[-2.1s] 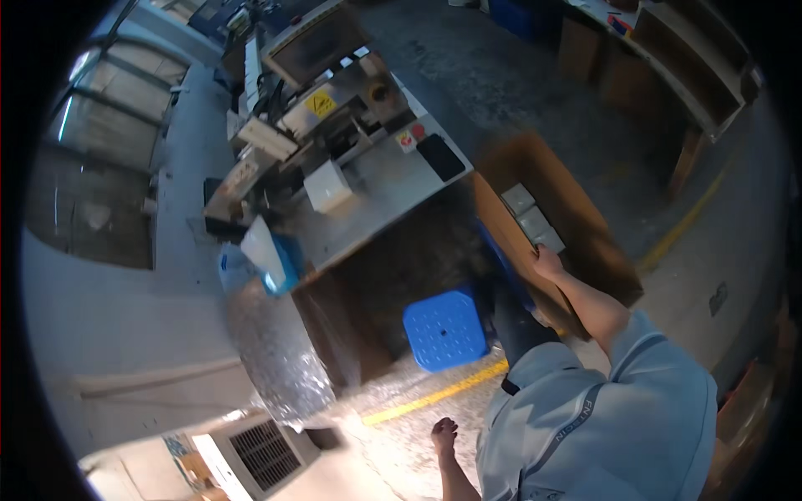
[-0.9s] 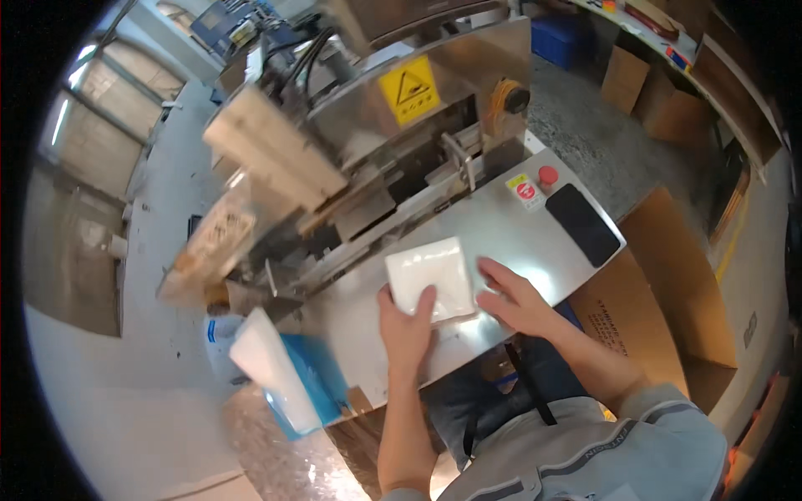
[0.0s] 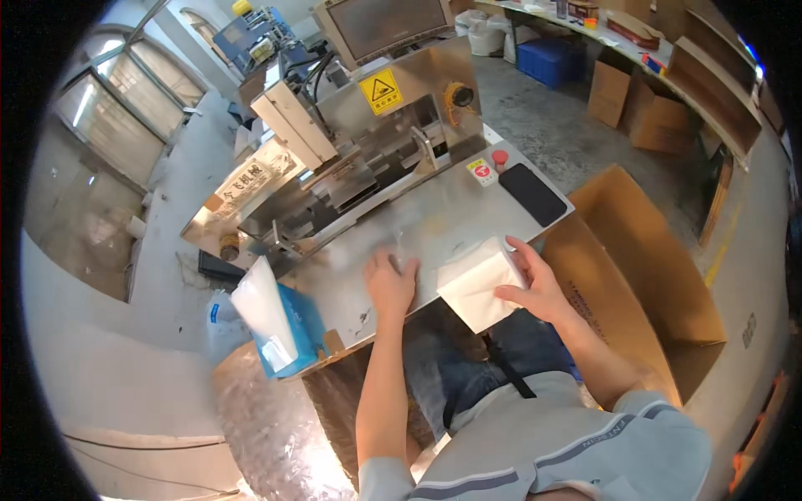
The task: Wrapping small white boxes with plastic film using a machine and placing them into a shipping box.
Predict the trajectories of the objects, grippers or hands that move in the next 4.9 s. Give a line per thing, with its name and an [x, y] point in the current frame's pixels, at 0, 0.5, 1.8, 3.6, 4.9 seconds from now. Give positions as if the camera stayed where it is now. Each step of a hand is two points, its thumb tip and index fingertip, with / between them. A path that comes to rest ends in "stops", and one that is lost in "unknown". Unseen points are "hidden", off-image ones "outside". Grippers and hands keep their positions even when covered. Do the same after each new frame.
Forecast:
white square tissue pack: [482, 284] [500, 248] [628, 306] hidden hidden
clear plastic bag: hidden hidden hidden [312, 278] [439, 295]
left hand: [410, 260]/[399, 261] [233, 426]/[226, 428] [494, 247]/[468, 224] [315, 321]/[309, 300] [412, 296]/[409, 295]
right hand: [501, 296]/[510, 242] [525, 282]/[542, 224] [623, 328]/[628, 331] [455, 244]/[441, 197] [472, 281]/[472, 278]

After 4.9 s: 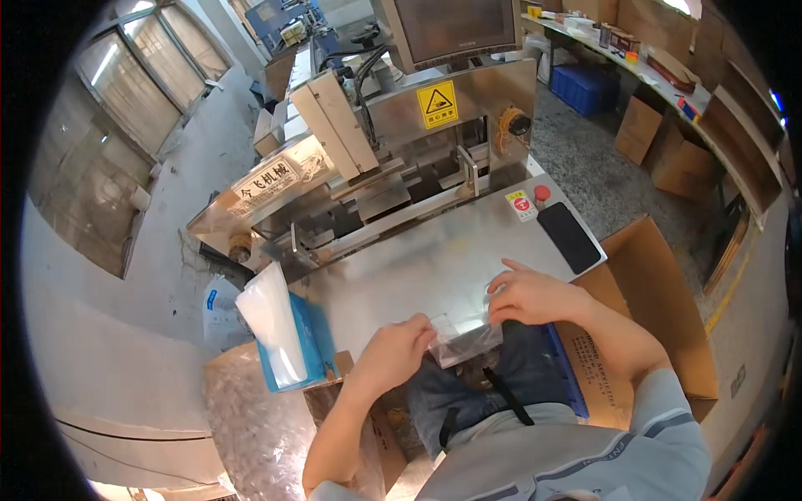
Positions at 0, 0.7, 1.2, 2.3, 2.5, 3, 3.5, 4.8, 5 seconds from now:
white square tissue pack: hidden hidden hidden hidden [401, 245] [401, 245] [403, 240] [479, 315] [553, 303]
clear plastic bag: [464, 336] [403, 236] [409, 247] [404, 245] [405, 246] hidden hidden hidden hidden
left hand: [435, 335]/[431, 331] [382, 213]/[369, 213] [445, 299]/[421, 280] [439, 305]/[390, 293] unknown
right hand: [500, 323]/[500, 319] [415, 195]/[418, 195] [406, 226]/[401, 201] [390, 204]/[386, 181] [392, 207]/[389, 180] [460, 263]/[461, 237] [417, 246]/[431, 226] [514, 363]/[500, 346] [585, 336]/[580, 292]

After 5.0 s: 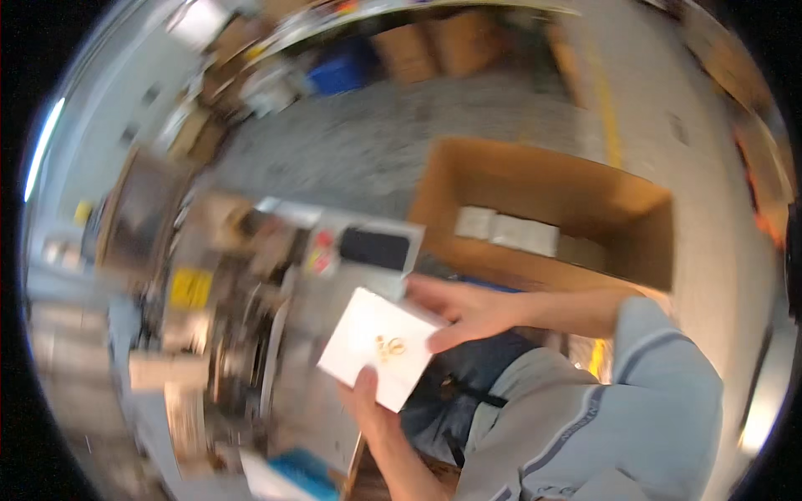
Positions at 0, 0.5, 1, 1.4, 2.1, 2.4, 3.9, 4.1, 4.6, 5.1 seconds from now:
white square tissue pack: [380, 348] [555, 222] [564, 261] [572, 254] [575, 260] [563, 263] hidden hidden hidden hidden
clear plastic bag: hidden hidden hidden hidden hidden hidden [288, 480] [286, 487] [330, 432] [350, 416]
left hand: [372, 367]/[356, 341] [358, 333]/[328, 330] [366, 329]/[336, 327] [365, 329]/[336, 328] [364, 331]/[337, 330] [366, 329]/[339, 327] [280, 480]/[277, 491] [275, 489]/[277, 493] [331, 446]/[314, 434] [341, 433]/[324, 432]
right hand: [428, 351]/[401, 310] [564, 231]/[569, 220] [569, 264]/[574, 271] [580, 262]/[583, 263] [584, 269]/[586, 268] [586, 269]/[587, 274] [419, 271]/[402, 262] [401, 301]/[377, 290] [327, 395]/[295, 381] [362, 388]/[358, 385]

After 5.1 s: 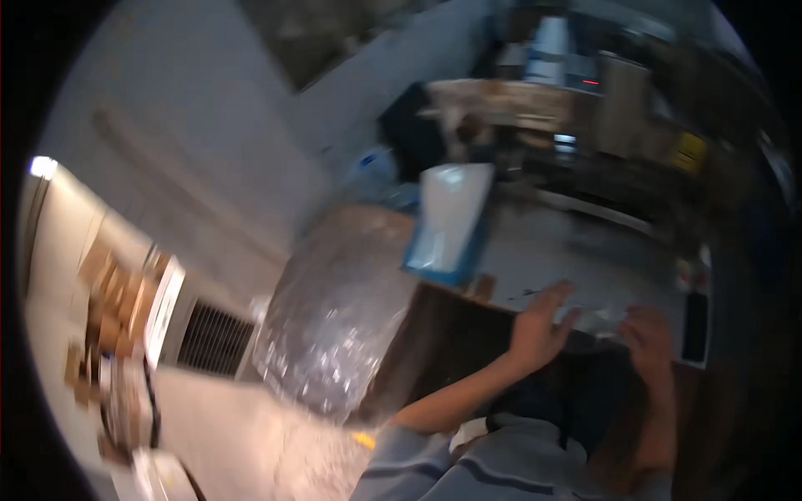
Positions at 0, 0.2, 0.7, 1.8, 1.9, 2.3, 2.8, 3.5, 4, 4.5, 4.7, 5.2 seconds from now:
white square tissue pack: hidden hidden hidden hidden hidden hidden hidden [584, 228] [579, 221] [596, 260] [599, 264] [610, 270]
clear plastic bag: [598, 322] [602, 336] [602, 300] [588, 238] [583, 236] [581, 236] [582, 232] hidden hidden hidden hidden hidden
left hand: [581, 314]/[581, 295] [601, 346]/[618, 323] [585, 294]/[580, 293] [586, 285]/[579, 256] [584, 297]/[571, 266] [585, 297]/[573, 269] [572, 289]/[557, 258] [566, 281]/[547, 251] [566, 215]/[558, 216] [566, 190]/[563, 196] [564, 201]/[568, 207] [310, 302]/[298, 295]
right hand: [623, 332]/[627, 328] [604, 348]/[610, 340] [625, 317]/[627, 315] [594, 221]/[599, 196] [592, 222]/[598, 195] [590, 218]/[596, 194] [593, 195]/[597, 179] [619, 261]/[626, 246] [598, 232]/[606, 226] [618, 270]/[629, 254] [623, 274]/[634, 257] [627, 279]/[645, 256]

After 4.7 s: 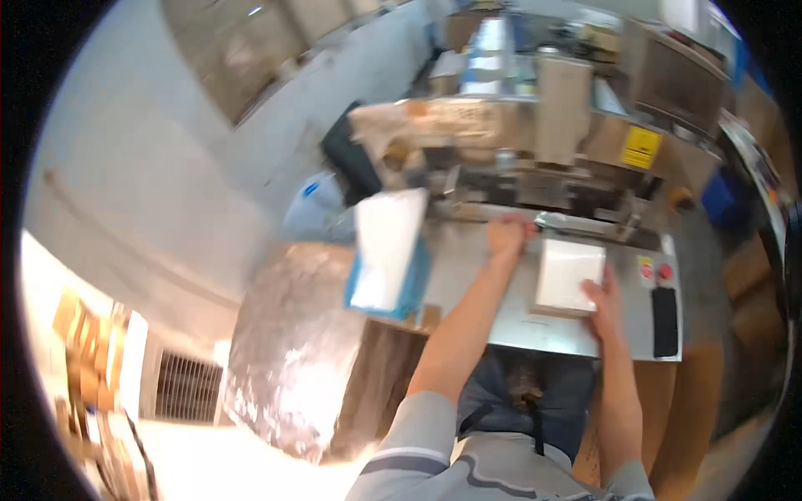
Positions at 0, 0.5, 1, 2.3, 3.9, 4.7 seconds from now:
white square tissue pack: [568, 276] [580, 281] [598, 343] [566, 500] hidden hidden
left hand: [528, 213]/[532, 218] [276, 335]/[264, 328] [593, 341]/[587, 304] [610, 327]/[611, 300] [553, 280]/[549, 263] [386, 210]/[383, 208]
right hand: [594, 284]/[605, 264] [599, 291]/[616, 263] [630, 399]/[652, 370] [571, 492]/[578, 487] [650, 450]/[654, 446] [667, 360]/[680, 336]

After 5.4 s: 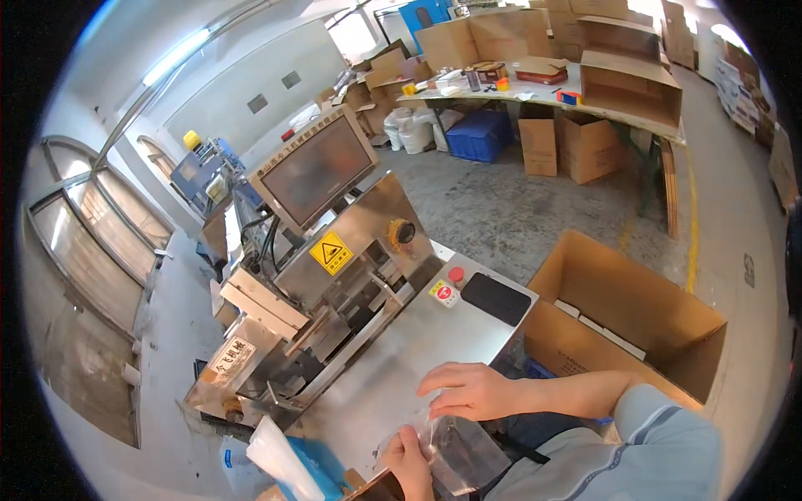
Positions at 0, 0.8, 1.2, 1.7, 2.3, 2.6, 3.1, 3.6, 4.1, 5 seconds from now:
white square tissue pack: hidden hidden hidden hidden hidden hidden hidden [355, 371] [355, 371] [428, 390]
clear plastic bag: [457, 451] [420, 415] [372, 388] [367, 367] [366, 374] [365, 373] [364, 367] hidden hidden hidden
left hand: [413, 429]/[420, 434] [394, 422]/[391, 423] [341, 367]/[340, 375] [342, 350]/[338, 354] [422, 397]/[389, 394] [422, 397]/[390, 395] [410, 402]/[369, 405] [400, 407]/[359, 414] [357, 393]/[341, 399] [440, 415]/[427, 391]
right hand: [439, 418]/[442, 408] [445, 396]/[447, 390] [375, 344]/[378, 341] [360, 319]/[363, 318] [361, 352]/[348, 333] [359, 350]/[347, 332] [344, 337]/[330, 322] [363, 338]/[358, 317] [380, 359]/[385, 340] [440, 361]/[430, 366]

